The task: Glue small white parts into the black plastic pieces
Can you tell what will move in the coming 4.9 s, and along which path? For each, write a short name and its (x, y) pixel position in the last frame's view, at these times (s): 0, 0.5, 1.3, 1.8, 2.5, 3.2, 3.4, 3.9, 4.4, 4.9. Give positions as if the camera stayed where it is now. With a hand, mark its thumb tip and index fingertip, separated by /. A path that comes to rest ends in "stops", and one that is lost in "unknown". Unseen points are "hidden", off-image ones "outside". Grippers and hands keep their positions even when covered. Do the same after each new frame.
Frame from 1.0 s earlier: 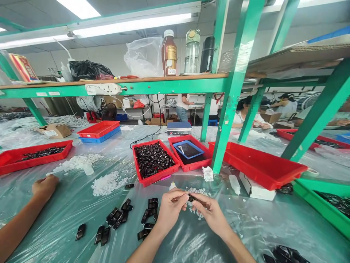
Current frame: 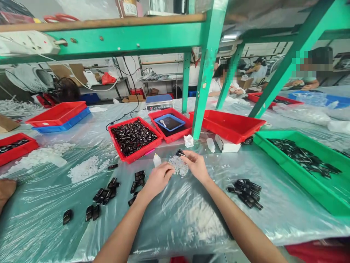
small bunch of black plastic pieces: (180, 153) (174, 160) (173, 160) (180, 152) (180, 153) (178, 155) (175, 157) (174, 160) stops
left hand: (173, 169)/(175, 173) (169, 163)/(169, 156) (169, 163)/(169, 157) (160, 164)/(157, 157) (156, 153)/(158, 156) (156, 153)/(156, 158) (154, 153)/(155, 156) (154, 153)/(155, 160) (154, 153)/(157, 159) (155, 154)/(156, 162)
right hand: (180, 156)/(180, 153) (175, 163)/(176, 159) (173, 164)/(172, 161) (181, 156)/(179, 154) (180, 156)/(178, 156) (179, 158)/(177, 157) (176, 161)/(175, 159) (175, 165)/(173, 160) stops

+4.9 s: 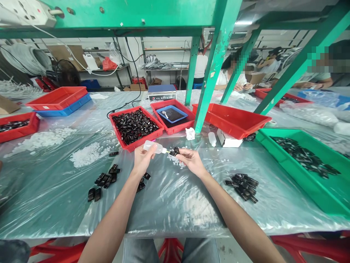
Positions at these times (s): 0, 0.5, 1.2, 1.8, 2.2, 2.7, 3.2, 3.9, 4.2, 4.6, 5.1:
small bunch of black plastic pieces: (174, 151) (175, 151) (174, 151) (175, 152) (173, 153) (171, 157) (171, 158) (171, 158) (171, 157) (181, 144) (181, 144)
small translucent glue bottle: (154, 148) (154, 147) (155, 148) (154, 147) (148, 145) (153, 147) (154, 148) (154, 148) (154, 149) (153, 142) hidden
left hand: (157, 144)/(157, 152) (158, 145)/(159, 150) (160, 147)/(160, 147) (157, 145)/(159, 149) (149, 141)/(148, 152) (155, 143)/(154, 152) (157, 144)/(156, 152) (158, 146)/(158, 151) (160, 146)/(160, 149) (157, 143)/(152, 142) unknown
right hand: (175, 156)/(174, 152) (176, 155)/(174, 152) (175, 156)/(174, 151) (176, 156)/(173, 152) (174, 158)/(172, 156) (172, 160)/(170, 158) (172, 161)/(170, 158) (172, 161)/(170, 158) (172, 160)/(170, 157) (182, 148)/(180, 145) (183, 147)/(182, 144)

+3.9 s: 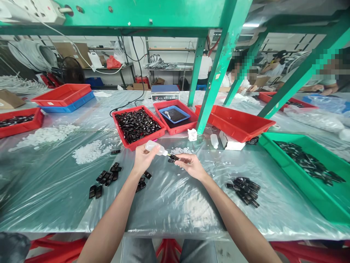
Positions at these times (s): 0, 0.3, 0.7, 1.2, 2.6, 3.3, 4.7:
small bunch of black plastic pieces: (173, 159) (173, 157) (183, 145) (184, 145) (181, 147) (177, 152) (176, 154)
left hand: (161, 146)/(160, 151) (162, 147)/(162, 149) (159, 143)/(154, 142) unknown
right hand: (174, 161)/(172, 158) (174, 161)/(172, 158) (184, 149)/(182, 146) (185, 148)/(183, 145) (182, 151)/(180, 148) (178, 157)/(176, 152) (177, 158)/(175, 154)

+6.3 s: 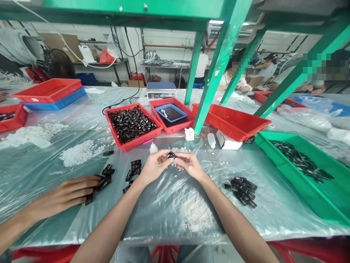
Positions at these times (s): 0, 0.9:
small bunch of black plastic pieces: (171, 156) (220, 172)
right hand: (173, 158)/(169, 156) (219, 178)/(219, 171)

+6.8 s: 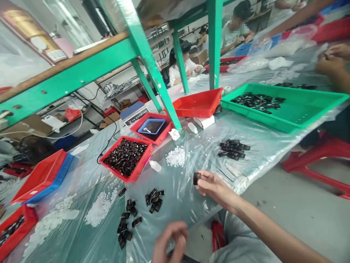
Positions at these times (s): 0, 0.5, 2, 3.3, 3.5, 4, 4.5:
small bunch of black plastic pieces: (196, 178) (171, 154) (173, 160) (174, 152) (172, 160) (174, 151) (174, 150)
left hand: (182, 237)/(185, 226) (171, 158)/(169, 154) (169, 160)/(172, 159) (153, 162)/(155, 160) (173, 163)/(171, 157) (150, 162)/(141, 157) (161, 165)/(153, 161)
right hand: (197, 181)/(196, 179) (172, 154)/(171, 154) (175, 163)/(172, 159) (175, 156)/(174, 151) (173, 163)/(173, 158) (175, 154)/(174, 149) (175, 153)/(174, 148)

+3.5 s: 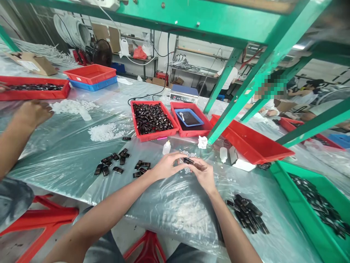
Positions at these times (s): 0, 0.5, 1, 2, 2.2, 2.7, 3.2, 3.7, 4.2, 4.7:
small bunch of black plastic pieces: (188, 161) (195, 156) (196, 156) (193, 157) (193, 156) (194, 156) (192, 160) (191, 161) stops
small translucent glue bottle: (167, 148) (168, 148) (170, 148) (176, 148) (175, 149) (175, 150) stops
left hand: (187, 164)/(189, 158) (170, 143)/(167, 132) (172, 153)/(170, 144) (176, 144)/(178, 146) (176, 144)/(177, 147) (177, 146)/(179, 150) (178, 148)/(179, 150) stops
right hand: (187, 164)/(188, 160) (195, 159)/(195, 154) (195, 159)/(196, 154) (195, 159)/(193, 156) (195, 159)/(192, 156) (196, 159)/(193, 157) (194, 163)/(193, 159) (193, 163)/(191, 160) stops

